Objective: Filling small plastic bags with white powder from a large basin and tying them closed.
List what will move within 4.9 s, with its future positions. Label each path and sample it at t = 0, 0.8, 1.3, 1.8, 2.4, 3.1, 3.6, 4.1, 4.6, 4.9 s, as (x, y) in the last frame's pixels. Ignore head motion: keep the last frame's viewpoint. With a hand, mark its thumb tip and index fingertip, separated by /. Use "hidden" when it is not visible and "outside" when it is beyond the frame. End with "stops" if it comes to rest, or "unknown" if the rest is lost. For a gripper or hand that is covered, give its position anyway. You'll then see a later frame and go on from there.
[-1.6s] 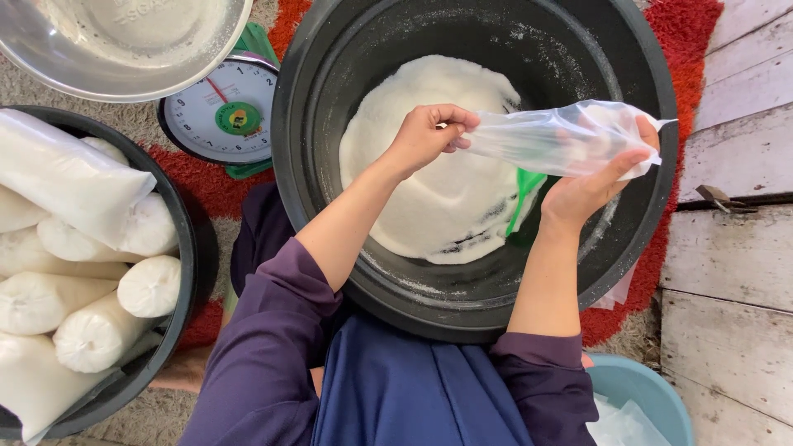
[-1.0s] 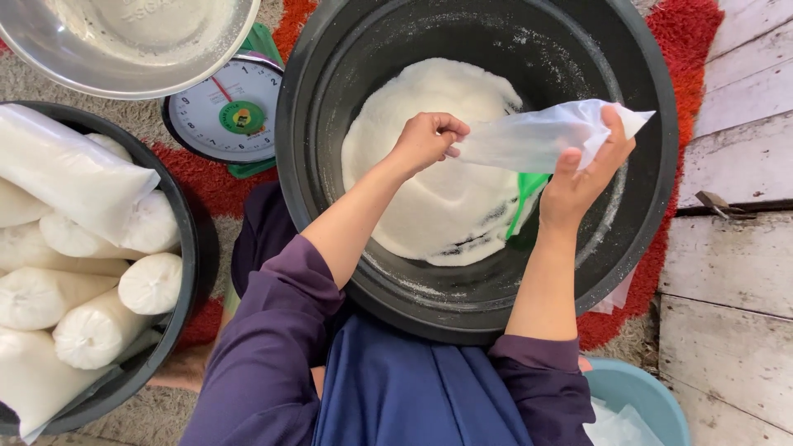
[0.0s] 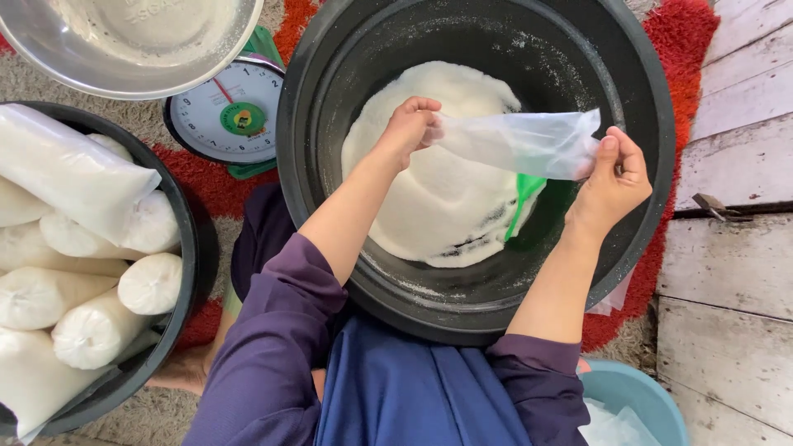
empty clear plastic bag: (518, 142) (512, 126) (542, 130) (510, 134) (521, 135) (523, 133) (532, 141) (529, 140) (534, 144) (535, 146)
left hand: (428, 120)/(437, 108) (436, 97)/(430, 88) (449, 108)/(454, 97) (431, 90)/(434, 87) (435, 85)/(452, 92) (432, 81)/(457, 96) (447, 100)/(457, 84) (463, 145)/(473, 101) (462, 120)/(466, 109) (455, 127)/(461, 97)
right hand: (611, 138)/(611, 132) (574, 140)/(573, 146) (619, 144)/(609, 148) (590, 151)/(596, 126) (601, 138)/(602, 136) (611, 151)/(633, 127) (613, 141)/(606, 143) (602, 159)/(621, 126) (600, 138)/(589, 159) (607, 139)/(592, 161)

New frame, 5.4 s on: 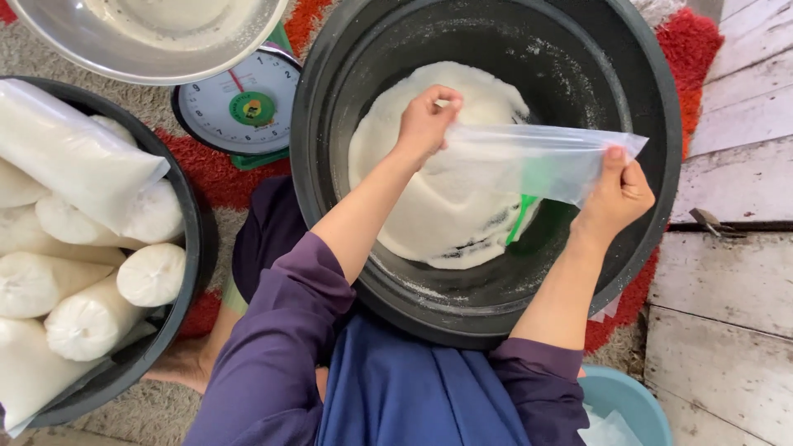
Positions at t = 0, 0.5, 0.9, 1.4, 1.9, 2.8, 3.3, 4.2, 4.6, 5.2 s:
empty clear plastic bag: (539, 159) (527, 144) (530, 143) (544, 138) (543, 144) (550, 141) (561, 138) (549, 153) (553, 149) (555, 144)
left hand: (456, 105)/(461, 106) (459, 95)/(468, 88) (457, 87)/(465, 90) (470, 101)/(468, 68) (461, 94)/(466, 97) (472, 128)/(475, 118) (462, 94)/(476, 83) (475, 127)/(482, 109) (452, 83)/(459, 74) (458, 85)/(472, 96)
right hand: (617, 149)/(601, 161) (621, 159)/(619, 149) (620, 161)/(625, 148) (618, 155)/(601, 160) (639, 159)/(613, 162) (635, 158)/(622, 174) (632, 157)/(624, 158) (634, 152)/(616, 168) (639, 157)/(608, 156) (647, 159)/(618, 169)

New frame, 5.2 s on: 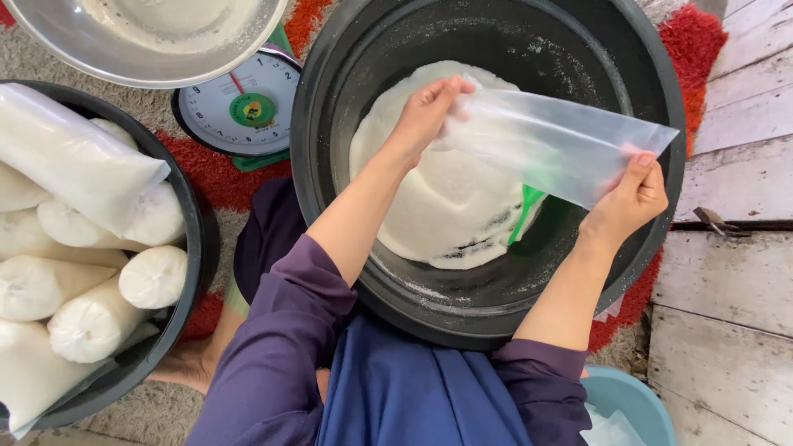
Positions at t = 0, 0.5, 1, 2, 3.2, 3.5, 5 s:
empty clear plastic bag: (555, 141) (568, 149) (565, 148) (550, 149) (771, 227) (751, 261) hidden
left hand: (456, 82)/(471, 94) (483, 122)/(492, 105) (475, 122)/(490, 91) (461, 98)/(473, 86) (495, 105)/(488, 149) (489, 151)/(499, 126) (296, 140)/(300, 130)
right hand: (649, 155)/(620, 166) (658, 159)/(629, 161) (653, 158)/(625, 163) (613, 155)/(596, 155) outside (719, 331)/(722, 319) (463, 173)/(467, 145)

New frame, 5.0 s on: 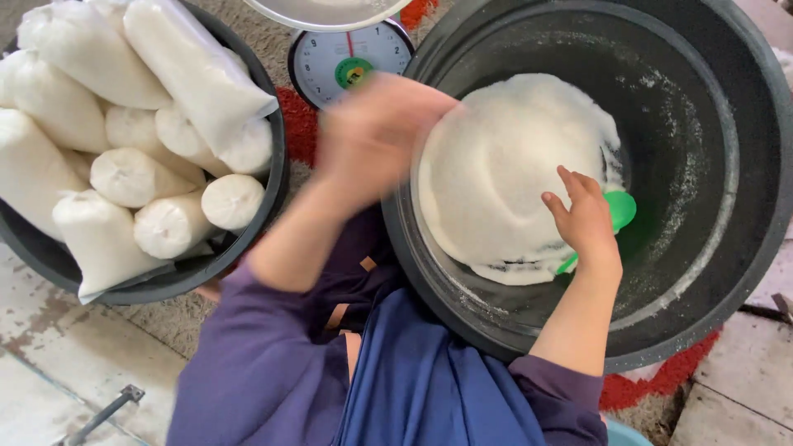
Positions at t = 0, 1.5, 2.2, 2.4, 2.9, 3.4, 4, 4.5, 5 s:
long plastic bag filled with white powder: (198, 72) (536, 144) (573, 171) (564, 176) (558, 188) (554, 189) (556, 193) (556, 194) (560, 199)
left hand: (443, 116)/(456, 106) (551, 195)/(534, 98) (592, 191)/(596, 163) (586, 181)/(598, 163) (600, 157)/(599, 160) (589, 171)/(596, 174) (589, 181)/(593, 179) (587, 187)/(591, 178) (598, 182)/(595, 184)
right hand: (549, 198)/(561, 172) (580, 232)/(609, 155) (539, 191)/(590, 164) (545, 201)/(595, 170) (580, 185)/(602, 177) (589, 186)/(604, 181) (601, 182)/(607, 174) (602, 185)/(604, 186) (607, 188)/(623, 185)

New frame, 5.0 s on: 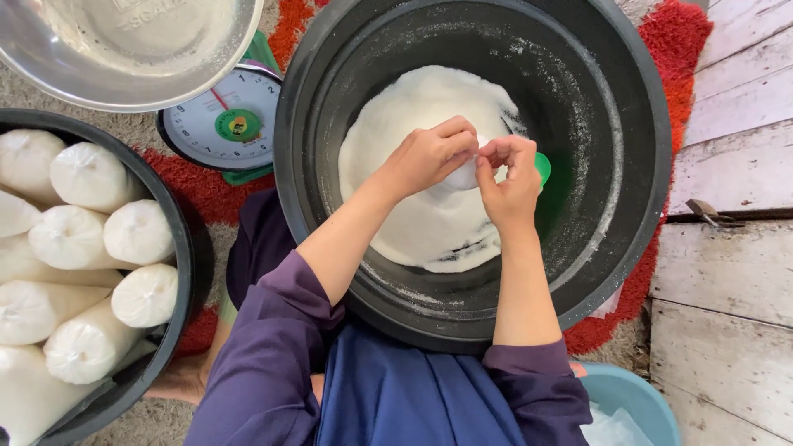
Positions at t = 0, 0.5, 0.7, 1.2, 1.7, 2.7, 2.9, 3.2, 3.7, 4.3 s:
left hand: (468, 153)/(465, 156) (468, 164)/(463, 162) (467, 166)/(464, 160) (464, 166)/(462, 161) (465, 165)/(464, 160) (460, 159)/(460, 153) (451, 163)/(471, 150) (458, 157)/(482, 141) (448, 144)/(455, 120) (462, 159)/(469, 155)
right hand: (481, 155)/(491, 148) (479, 166)/(480, 143) (478, 167)/(482, 146) (486, 158)/(491, 143) (480, 162)/(484, 156) (483, 156)/(478, 150) (511, 151)/(510, 149) (463, 181)/(484, 173) (466, 175)/(478, 178) (464, 173)/(478, 175)

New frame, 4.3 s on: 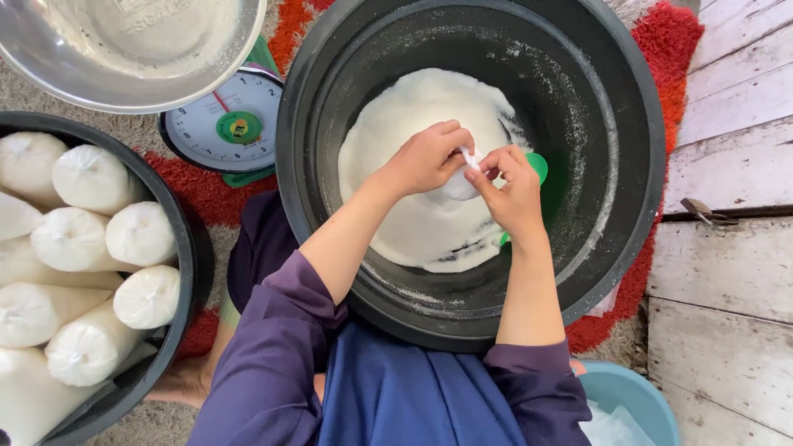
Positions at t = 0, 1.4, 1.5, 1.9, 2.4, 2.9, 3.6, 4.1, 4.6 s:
long plastic bag filled with white powder: (460, 177) (456, 163) (457, 163) (458, 162) (459, 164) (458, 165) (464, 169) (463, 166) (460, 158)
left hand: (461, 158)/(468, 154) (470, 147)/(470, 141) (472, 139)/(470, 127) (479, 139)/(477, 132) (474, 142)/(471, 137) (471, 173)/(472, 91) (501, 167)/(502, 161) (481, 149)/(490, 147) (473, 127)/(491, 113)
right hand: (463, 171)/(478, 173) (491, 153)/(500, 149) (490, 153)/(501, 150) (503, 155)/(535, 129) (502, 151)/(503, 152) (508, 158)/(508, 151) (505, 163)/(508, 152) (528, 157)/(528, 152) (532, 155)/(535, 153)

